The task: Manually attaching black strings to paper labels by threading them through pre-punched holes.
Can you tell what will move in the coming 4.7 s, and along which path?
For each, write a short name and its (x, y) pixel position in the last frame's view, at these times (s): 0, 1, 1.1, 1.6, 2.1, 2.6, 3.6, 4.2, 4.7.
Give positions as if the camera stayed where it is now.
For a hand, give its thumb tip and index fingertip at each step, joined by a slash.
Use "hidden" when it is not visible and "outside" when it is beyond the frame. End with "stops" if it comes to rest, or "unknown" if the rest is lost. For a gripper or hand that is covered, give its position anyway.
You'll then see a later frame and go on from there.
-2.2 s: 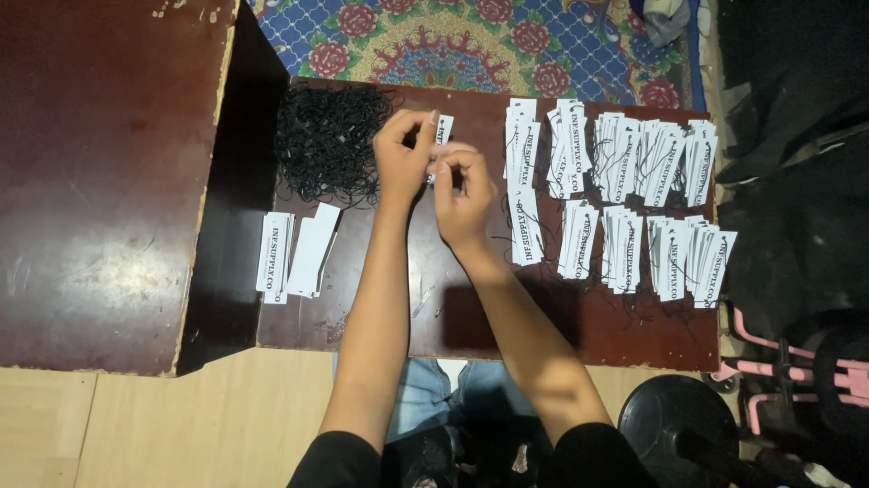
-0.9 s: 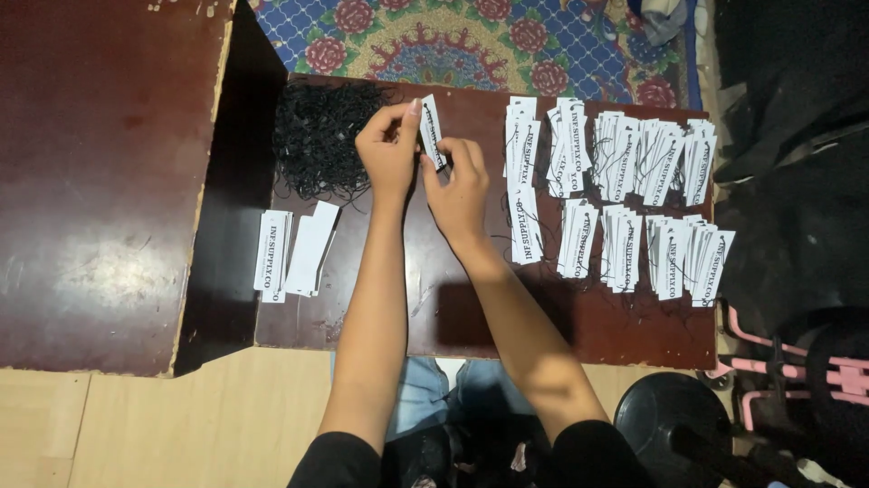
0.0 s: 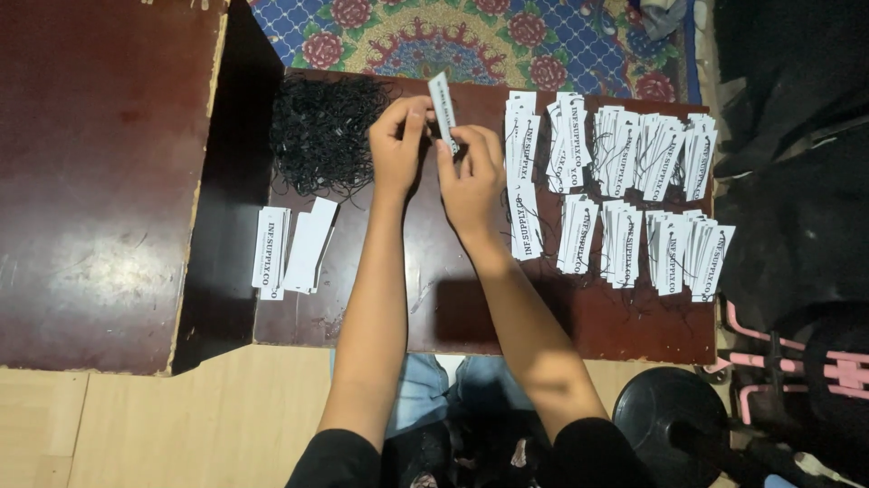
white printed paper label: (444, 111) (435, 122) (435, 123) (429, 115) (427, 113) (427, 112) (446, 109) (540, 218) (521, 206)
thin black string: (429, 117) (430, 106) (430, 107) (421, 104) (420, 103) (420, 102) (435, 104) (509, 234) hidden
right hand: (444, 140)/(453, 134) (432, 146)/(437, 131) (433, 147)/(436, 131) (432, 149)/(436, 128) (430, 147)/(436, 123) (429, 148)/(434, 122) (446, 153)/(452, 132) (533, 248)/(543, 234) (501, 217)/(522, 217)

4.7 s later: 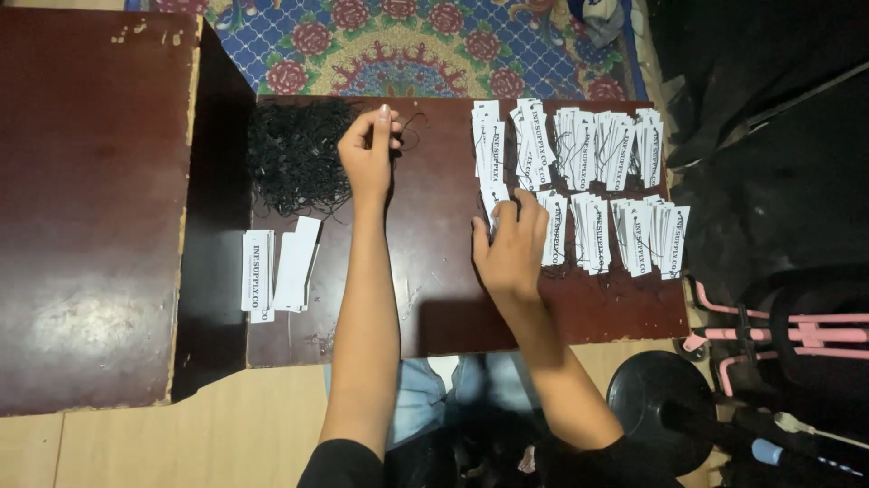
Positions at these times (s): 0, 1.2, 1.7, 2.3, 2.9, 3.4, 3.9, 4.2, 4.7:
white printed paper label: (496, 206) (498, 230) stops
thin black string: (413, 122) (400, 133) (408, 129) (426, 151) (421, 145) (422, 139) stops
left hand: (387, 108)/(398, 115) (353, 109)/(373, 118) (398, 115)/(408, 120) (387, 121)/(414, 135) (414, 129)/(421, 134) (420, 133)/(432, 145) (418, 133)/(428, 136) (423, 136)/(429, 135) (415, 135)/(422, 135)
right hand: (478, 219)/(497, 217) (406, 163)/(405, 156) (415, 149)/(413, 158) (465, 143)/(470, 134) (435, 142)/(434, 131) (431, 144)/(420, 143) (425, 151)/(424, 129) (425, 150)/(424, 121) (423, 152)/(424, 121)

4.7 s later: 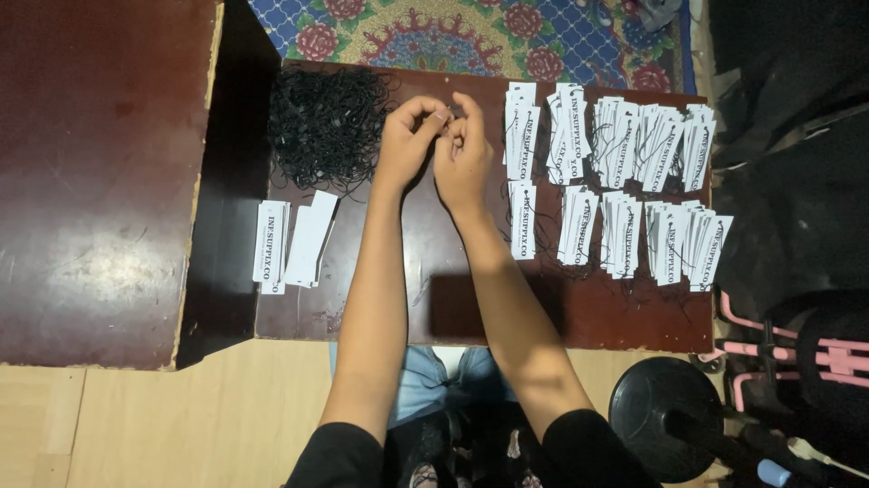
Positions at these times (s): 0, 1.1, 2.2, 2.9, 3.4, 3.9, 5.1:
white printed paper label: (311, 239) (303, 242) (415, 108) (447, 94) (443, 102) (437, 102) (450, 134)
thin black string: (452, 115) (435, 142) (444, 108) (431, 113) (429, 114) (427, 117) (439, 111)
left hand: (445, 112)/(451, 113) (429, 102)/(433, 104) (429, 101)/(428, 102) (426, 94)/(428, 90) (423, 95)/(427, 90) (424, 101)/(429, 91) (435, 106)/(440, 108)
right hand: (452, 131)/(455, 98) (302, 242)/(330, 233) (416, 124)/(426, 124) (458, 113)/(456, 90) (452, 118)/(449, 98) (449, 120)/(446, 99) (446, 117)/(443, 105)

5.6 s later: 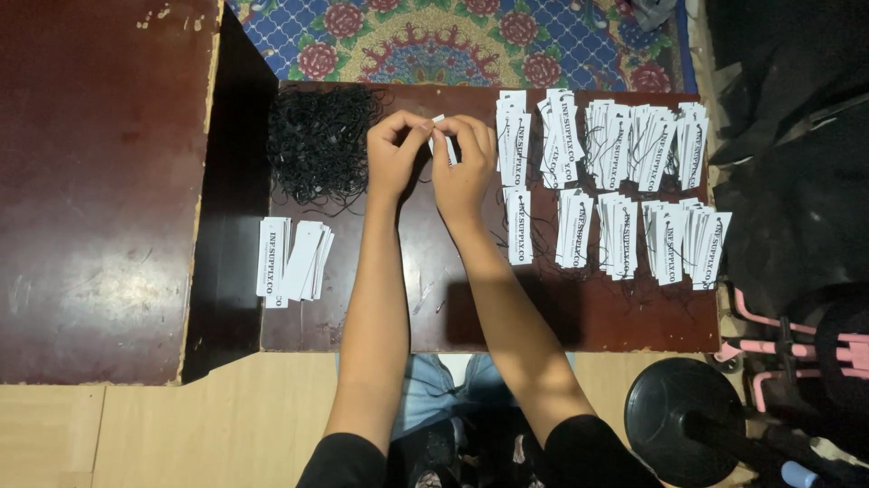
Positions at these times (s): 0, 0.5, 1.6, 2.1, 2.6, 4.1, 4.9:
white printed paper label: (444, 141) (388, 116) (429, 119) (448, 116) (473, 128) (518, 125) (516, 148)
left hand: (430, 123)/(436, 127) (354, 105)/(362, 107) (420, 115)/(425, 123) (422, 111)/(436, 117) (426, 119)/(426, 97) (438, 124)/(435, 102) (374, 108)/(381, 98)
right hand: (437, 129)/(436, 128) (434, 150)/(436, 154) (416, 139)/(425, 139) (436, 126)/(446, 134) (472, 135)/(481, 134) (505, 132)/(523, 125) (412, 161)/(396, 135)

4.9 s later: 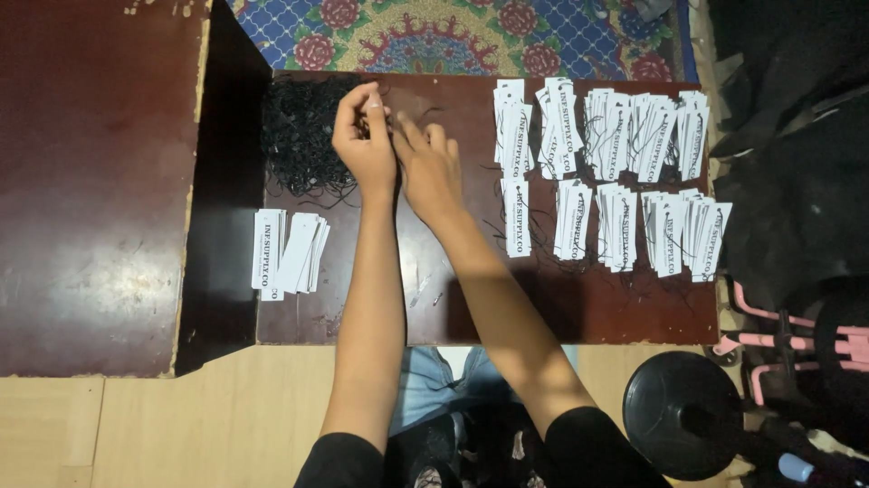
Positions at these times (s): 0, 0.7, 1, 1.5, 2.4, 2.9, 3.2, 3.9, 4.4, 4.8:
thin black string: (390, 125) (414, 120) (420, 129) (428, 139) (411, 140) (428, 137) (437, 136) (431, 142) (421, 154) (420, 153)
left hand: (371, 99)/(378, 89) (406, 99)/(418, 101) (407, 96)/(420, 119) (408, 97)/(407, 129) (370, 105)/(370, 112) (435, 111)/(439, 119) (429, 110)/(434, 139) (419, 107)/(427, 120) (401, 102)/(409, 113) (399, 98)/(409, 110)
right hand: (410, 153)/(393, 127) (418, 132)/(416, 136) (452, 117)/(445, 119) (468, 118)/(462, 118) (431, 129)/(427, 132) (387, 153)/(387, 150) (324, 219)/(321, 200) (310, 226)/(321, 195) (302, 226)/(307, 197) (316, 218)/(304, 198)

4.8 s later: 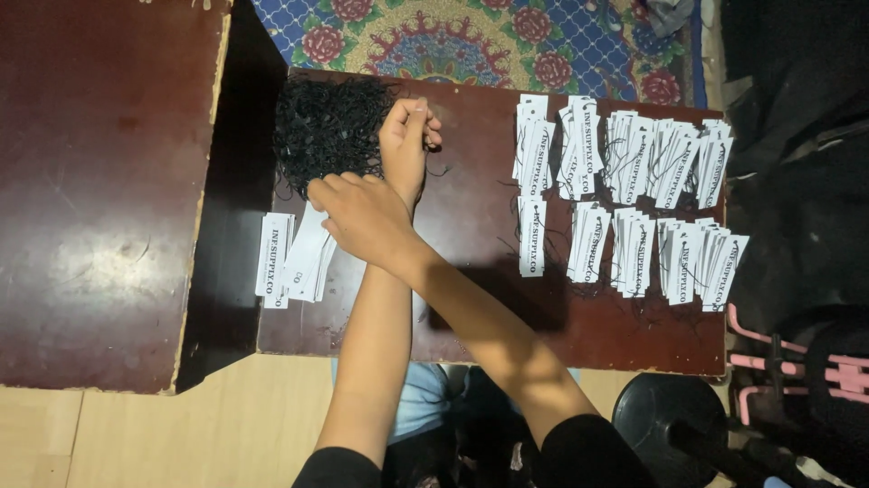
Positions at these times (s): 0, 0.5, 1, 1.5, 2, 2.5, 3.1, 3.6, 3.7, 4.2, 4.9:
white printed paper label: (308, 244) (351, 212) (425, 98) (429, 126) (455, 153) (466, 123) (471, 143) (462, 143) (460, 144) stops
thin black string: (437, 160) hidden hidden hidden (457, 124) (458, 120) (455, 126) (451, 120) stops
left hand: (421, 102)/(429, 115) (452, 115)/(452, 125) (449, 125)/(446, 125) (451, 125)/(450, 124) (457, 111)/(458, 103) (461, 125)/(463, 113) (450, 117)/(452, 109) (452, 115)/(460, 109) (451, 115)/(460, 109) (448, 116)/(458, 111) (444, 117)/(452, 120)
right hand: (328, 223)/(317, 201) (359, 201)/(349, 181) (443, 128)/(455, 121) (459, 128)/(469, 113) (470, 126)/(469, 112) (462, 122)/(466, 113) (478, 123)/(475, 115) (469, 121)/(481, 118) (473, 121)/(480, 119) (465, 123)/(471, 118) (455, 127)/(461, 119)

